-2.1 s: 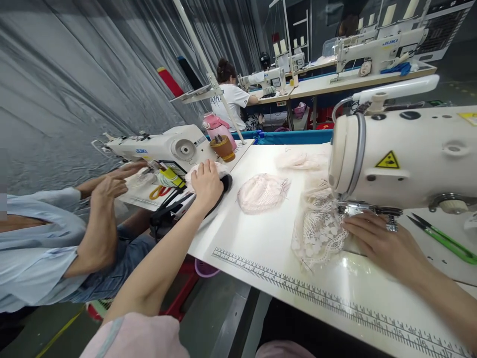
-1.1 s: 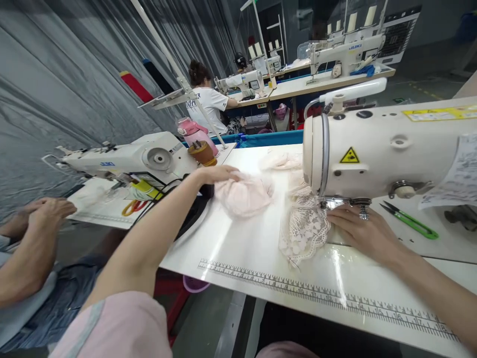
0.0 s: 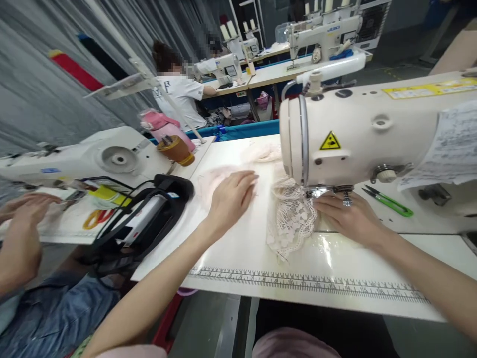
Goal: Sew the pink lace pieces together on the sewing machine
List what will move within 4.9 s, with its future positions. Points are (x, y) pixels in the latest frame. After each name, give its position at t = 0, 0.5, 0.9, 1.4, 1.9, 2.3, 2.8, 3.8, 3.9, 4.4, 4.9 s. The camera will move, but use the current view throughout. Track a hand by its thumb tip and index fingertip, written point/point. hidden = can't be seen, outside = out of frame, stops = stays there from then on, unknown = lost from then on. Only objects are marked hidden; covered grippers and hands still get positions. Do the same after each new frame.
pink lace piece: (291, 219) (297, 203) (296, 206) (297, 199) (297, 197) (297, 200) (296, 199) (292, 195) (292, 193) (288, 188) (289, 189)
left hand: (255, 188)/(261, 180) (303, 237)/(308, 227) (283, 232)/(289, 231) (298, 211)/(303, 220) (299, 215)/(314, 205) (296, 218)/(311, 205) (299, 219)/(311, 201) (296, 217)/(310, 205) (294, 217)/(308, 205) (291, 217)/(304, 202) (298, 219)/(304, 200)
right hand: (329, 207)/(315, 205) (330, 208)/(314, 207) (328, 220)/(314, 215) (319, 216)/(313, 211) (320, 209)/(314, 215) (317, 211)/(310, 218) (315, 209)/(308, 215) (320, 207)/(311, 210) (318, 209)/(309, 212) (313, 211)/(305, 214) (318, 209)/(307, 210)

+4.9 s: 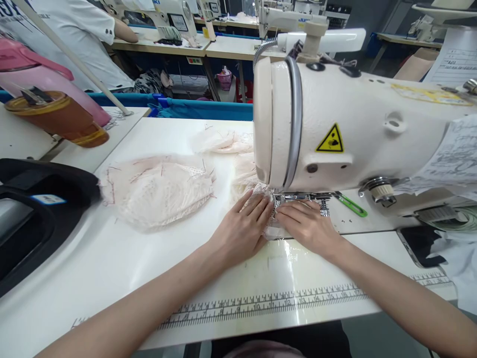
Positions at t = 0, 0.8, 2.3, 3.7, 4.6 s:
left hand: (267, 229)/(274, 205) (272, 227)/(278, 207) (265, 221)/(261, 229) (260, 227)/(277, 207) (270, 229)/(278, 205)
right hand: (290, 216)/(278, 218) (295, 210)/(283, 211) (279, 232)/(276, 229) (276, 231)/(272, 239) (297, 216)/(289, 226)

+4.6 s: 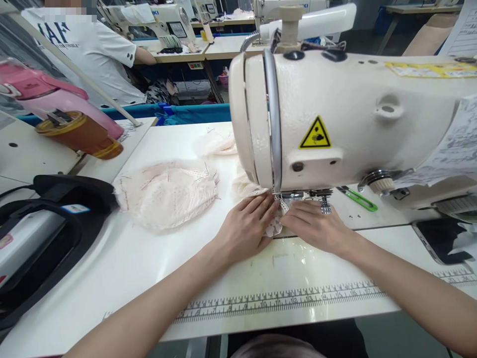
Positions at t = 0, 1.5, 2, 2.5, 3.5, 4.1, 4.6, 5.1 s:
pink lace piece: (261, 196) (250, 190) (249, 185) (248, 184) (248, 181) (246, 181) (245, 174) (253, 169)
left hand: (273, 227)/(281, 203) (270, 215)/(273, 208) (270, 216)/(276, 203) (272, 218)/(280, 203) (274, 218)/(279, 202) (275, 216)/(277, 199) (271, 211)/(271, 194) (252, 170)/(261, 167)
right hand: (299, 213)/(292, 224) (289, 212)/(278, 215) (290, 206)/(281, 206) (289, 203)/(281, 204) (284, 216)/(279, 205) (283, 216)/(280, 203) (293, 202)/(292, 198) (295, 208)/(295, 196)

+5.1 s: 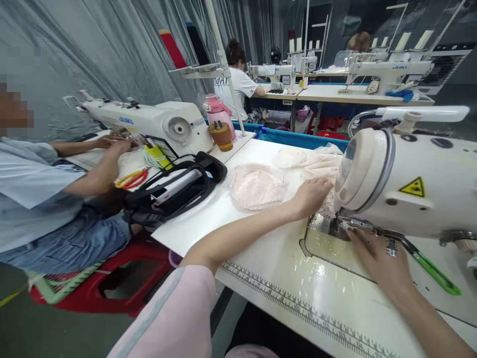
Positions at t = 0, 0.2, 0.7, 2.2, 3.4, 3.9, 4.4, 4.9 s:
pink lace piece: hidden hidden (277, 192) (320, 254) (320, 249) (320, 237) (327, 235) (324, 231)
left hand: (320, 189)/(327, 190) (280, 188)/(291, 182) (301, 190)/(293, 198) (335, 247)/(343, 233) (335, 243)/(343, 231) (303, 275)/(311, 280) (330, 256)/(329, 256) (327, 247)/(326, 252)
right hand: (350, 237)/(351, 228) (351, 236)/(349, 229) (354, 231)/(350, 228) (349, 234)/(338, 226) (361, 240)/(343, 236) (358, 251)/(346, 258) (347, 258)/(344, 261) (342, 257)/(338, 256)

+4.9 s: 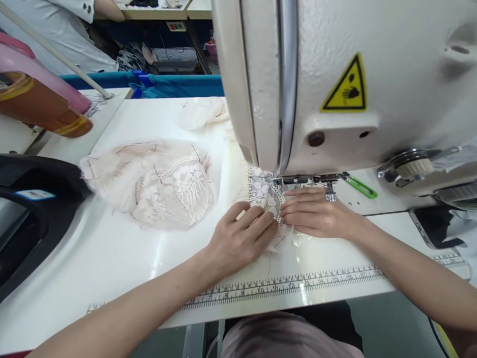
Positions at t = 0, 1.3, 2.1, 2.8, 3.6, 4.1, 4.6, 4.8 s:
pink lace piece: (264, 204) (263, 197) (260, 192) (261, 192) (258, 187) (255, 185) stops
left hand: (272, 222)/(273, 226) (278, 222)/(286, 212) (260, 214)/(270, 210) (270, 215)/(279, 197) (274, 213)/(280, 204) (269, 208)/(272, 205) (267, 209)/(277, 193) (268, 209)/(277, 193)
right hand: (289, 224)/(286, 224) (296, 205)/(288, 209) (284, 211)/(274, 218) (293, 200)/(286, 205) (295, 196)/(286, 196) (282, 208)/(274, 211) (284, 207)/(276, 211) (285, 206)/(276, 209)

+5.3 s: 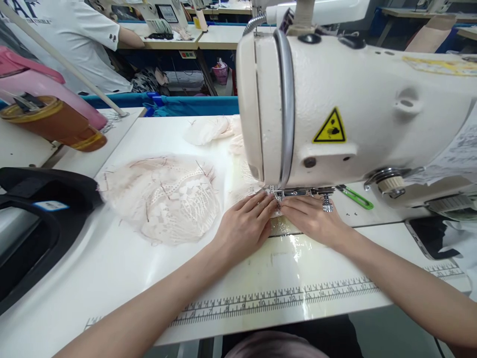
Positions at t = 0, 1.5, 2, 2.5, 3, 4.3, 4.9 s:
right hand: (293, 210)/(283, 214) (285, 215)/(276, 218) (284, 216)/(275, 220) (289, 211)/(275, 216) (292, 208)/(281, 207) (279, 217)/(276, 205) (283, 212)/(280, 199)

